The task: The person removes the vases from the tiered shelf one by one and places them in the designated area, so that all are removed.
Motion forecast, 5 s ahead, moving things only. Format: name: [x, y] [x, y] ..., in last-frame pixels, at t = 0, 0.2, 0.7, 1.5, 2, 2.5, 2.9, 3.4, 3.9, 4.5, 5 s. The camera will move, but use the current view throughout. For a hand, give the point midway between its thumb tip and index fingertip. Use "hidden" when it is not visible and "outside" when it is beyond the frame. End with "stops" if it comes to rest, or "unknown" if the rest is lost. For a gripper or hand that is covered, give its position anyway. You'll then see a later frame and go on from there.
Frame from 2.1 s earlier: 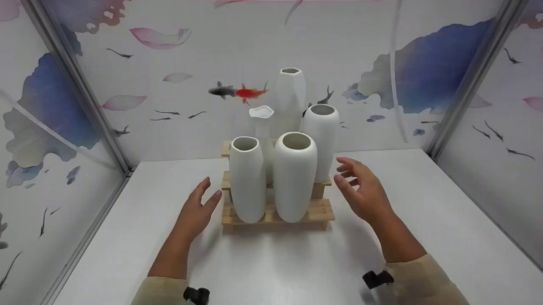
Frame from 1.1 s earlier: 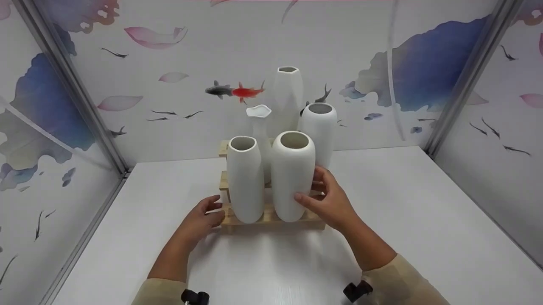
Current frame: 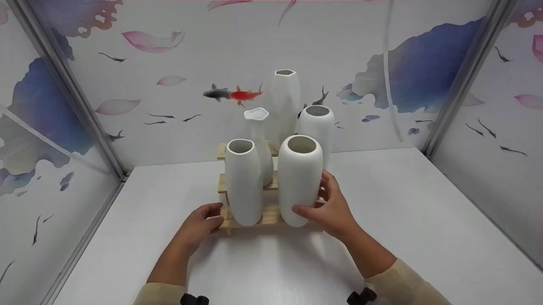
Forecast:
wide rounded cream-white vase: [300, 181] [308, 182] [330, 182] [358, 175] [354, 168] [346, 162] stops
right hand: [307, 189] [316, 189] [336, 191] [363, 184] [361, 174] [353, 168] [351, 166] [352, 168] [357, 172] [339, 178] [304, 192]

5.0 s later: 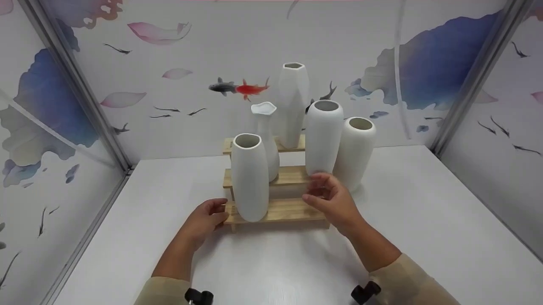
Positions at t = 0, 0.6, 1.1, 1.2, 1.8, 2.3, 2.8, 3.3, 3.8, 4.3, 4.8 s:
slim white vase with angular mouth: [250, 177] [250, 177] [250, 177] [250, 177] [249, 177] [249, 178] [252, 180] [259, 181] [283, 181] [314, 183] [348, 178]
right hand: [311, 189] [283, 191] [270, 192] [268, 191] [261, 192] [260, 193] [262, 194] [268, 195] [290, 196] [319, 197] [350, 192]

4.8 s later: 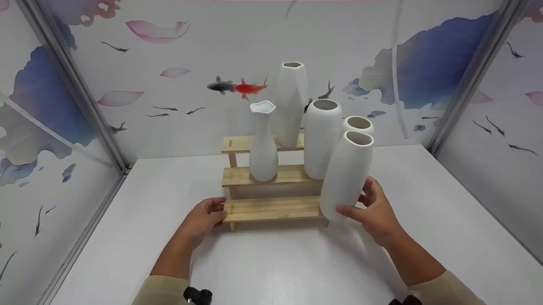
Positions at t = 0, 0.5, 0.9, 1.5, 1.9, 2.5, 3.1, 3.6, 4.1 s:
slim white vase with angular mouth: [346, 176] [375, 172] [389, 168] [384, 156] stops
right hand: [349, 190] [376, 186] [391, 181] [387, 169] [386, 168] [389, 171] [373, 173] [347, 171] [332, 159]

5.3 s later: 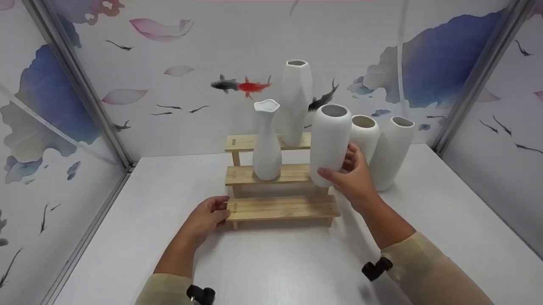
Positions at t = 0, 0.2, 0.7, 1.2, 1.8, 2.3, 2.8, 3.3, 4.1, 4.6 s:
shorter rounded white vase: [329, 146] [332, 150] [336, 167] [352, 172] [384, 175] [415, 177] [427, 169] [421, 161] stops
right hand: [334, 157] [335, 161] [339, 177] [355, 181] [386, 185] [415, 186] [428, 176] [423, 169] [424, 175] [413, 178]

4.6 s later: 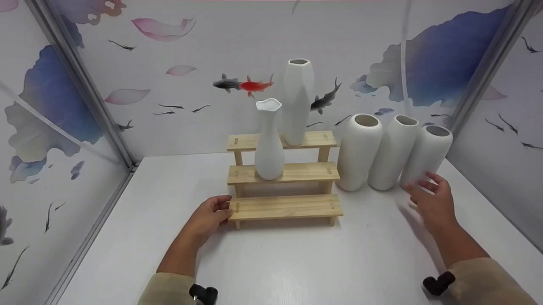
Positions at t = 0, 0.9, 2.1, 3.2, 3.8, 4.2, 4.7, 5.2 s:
white narrow-necked vase with wavy rim: [269, 141] [269, 141] [269, 141] [269, 141] [272, 147] [283, 159] [302, 169] [319, 171]
right hand: [417, 178] [366, 174] [306, 176] [278, 154] [279, 161] [289, 174] [307, 183] [324, 185]

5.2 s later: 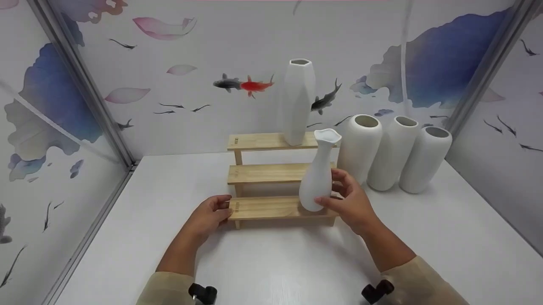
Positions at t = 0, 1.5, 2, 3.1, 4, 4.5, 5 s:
white narrow-necked vase with wavy rim: [319, 171] [379, 175] [382, 178] stops
right hand: [324, 185] [380, 185] [384, 188] [392, 180] [373, 177] [350, 178] [331, 161]

